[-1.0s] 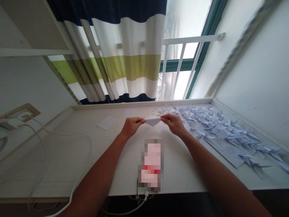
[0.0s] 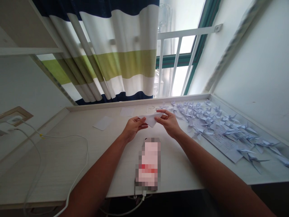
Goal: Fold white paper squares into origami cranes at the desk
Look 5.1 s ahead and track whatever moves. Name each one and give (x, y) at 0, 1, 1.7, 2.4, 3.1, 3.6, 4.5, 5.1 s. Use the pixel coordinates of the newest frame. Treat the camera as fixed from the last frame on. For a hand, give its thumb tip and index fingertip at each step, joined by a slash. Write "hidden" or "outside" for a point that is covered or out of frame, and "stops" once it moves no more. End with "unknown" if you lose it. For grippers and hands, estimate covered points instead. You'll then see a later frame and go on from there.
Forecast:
white origami paper square: (151, 120) (152, 122) (154, 124) (159, 130) (155, 123) (149, 117) (146, 115) (148, 121)
left hand: (147, 117)/(147, 118) (155, 125)/(153, 128) (156, 123)/(154, 128) (158, 128)/(153, 133) (153, 121)/(152, 125) (149, 116)/(149, 119) (145, 114)/(146, 117) (150, 119)/(144, 125)
right hand: (155, 117)/(156, 112) (154, 121)/(153, 122) (154, 120)/(155, 126) (154, 118)/(153, 121) (153, 119)/(157, 125) (151, 121)/(153, 127) (153, 120)/(157, 127) (153, 121)/(149, 118)

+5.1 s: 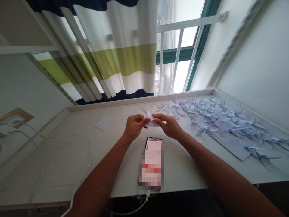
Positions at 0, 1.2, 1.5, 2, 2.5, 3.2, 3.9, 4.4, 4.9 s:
white origami paper square: (150, 119) (153, 114) (152, 120) (153, 121) (158, 128) (159, 128) (155, 124) (151, 121) (148, 119)
left hand: (152, 117)/(145, 124) (147, 114)/(146, 115) (143, 114)/(145, 115) (153, 120)/(152, 116) (158, 126)/(155, 129) (158, 124)/(155, 127) (155, 122)/(154, 126) (152, 118)/(151, 123) (148, 115)/(147, 121)
right hand: (155, 119)/(151, 117) (160, 113)/(158, 113) (163, 112)/(162, 116) (154, 121)/(154, 122) (155, 118)/(155, 119) (156, 115)/(156, 120) (154, 118)/(154, 123) (152, 119)/(156, 127) (154, 120)/(160, 131)

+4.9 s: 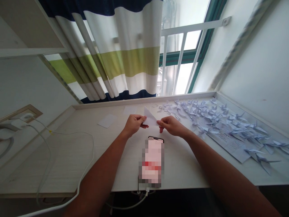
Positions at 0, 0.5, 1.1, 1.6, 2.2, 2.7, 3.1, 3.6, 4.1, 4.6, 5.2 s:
left hand: (150, 115)/(148, 121) (149, 114)/(148, 118) (144, 113)/(143, 120) (151, 118)/(149, 119) (147, 114)/(147, 112) (146, 117)/(149, 110) (150, 117)/(149, 112) (151, 117)/(150, 112) (152, 118)/(150, 117) (156, 122)/(154, 121) (155, 121)/(155, 117)
right hand: (155, 120)/(161, 131) (153, 127)/(150, 115) (157, 118)/(152, 117) (160, 114)/(160, 115) (157, 116)/(157, 117) (160, 116)/(158, 111) (156, 118)/(155, 114) (155, 120)/(154, 113) (155, 120)/(156, 120) stops

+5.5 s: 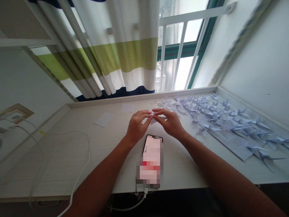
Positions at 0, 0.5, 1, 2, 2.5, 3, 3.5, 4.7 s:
white origami paper square: (153, 119) (153, 114) (153, 113) (151, 119) (151, 121) (150, 122) (150, 119) (151, 110)
left hand: (152, 117)/(154, 116) (150, 116)/(151, 114) (148, 113)/(145, 108) (150, 116)/(151, 113) (149, 115)/(151, 115) (149, 116)/(152, 116) (154, 119)/(152, 117) (149, 113)/(141, 103)
right hand: (153, 116)/(153, 116) (154, 115)/(154, 110) (157, 114)/(157, 110) (154, 116)/(153, 114) (152, 116)/(151, 115) (153, 118)/(151, 118) (154, 114)/(155, 117) (157, 110)/(157, 104)

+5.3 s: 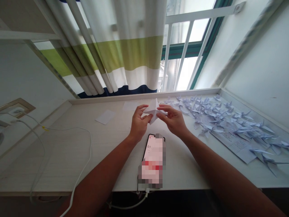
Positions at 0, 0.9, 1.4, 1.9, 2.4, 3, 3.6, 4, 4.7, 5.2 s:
white origami paper square: (153, 110) (154, 115) (155, 117) (157, 119) (158, 121) (156, 118) (156, 117) (156, 118) (154, 115) (155, 117)
left hand: (153, 114)/(148, 106) (156, 115)/(156, 112) (157, 117)/(156, 115) (159, 119)/(157, 119) (158, 118)/(156, 118) (158, 116)/(158, 118) (156, 114)/(155, 116) (154, 111)/(154, 118) (155, 117)/(156, 112) (159, 124)/(159, 110)
right hand: (157, 114)/(157, 108) (156, 116)/(157, 115) (156, 116)/(156, 114) (156, 116)/(157, 118) (159, 111)/(156, 117) (157, 114)/(158, 119) (156, 117)/(159, 122) (153, 121)/(157, 127) (158, 111)/(156, 113) (156, 118)/(155, 117)

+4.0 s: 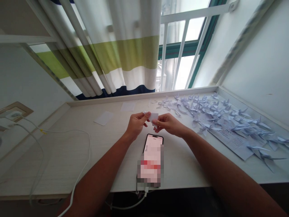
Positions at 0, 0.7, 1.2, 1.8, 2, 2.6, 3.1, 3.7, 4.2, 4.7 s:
left hand: (152, 111)/(152, 118) (153, 116)/(154, 112) (157, 123)/(157, 110) (155, 125)/(150, 125) (156, 126)/(151, 125) (156, 131)/(153, 127) (154, 129)/(154, 126) (155, 122)/(149, 119) (152, 116)/(149, 110) (150, 116)/(149, 111)
right hand: (151, 121)/(155, 127) (156, 111)/(153, 113) (154, 118)/(153, 117) (153, 119)/(155, 120) (154, 119)/(156, 120) (154, 120)/(156, 122) (154, 124)/(155, 121) (155, 121)/(156, 117) (154, 122)/(154, 119) (154, 121)/(154, 119)

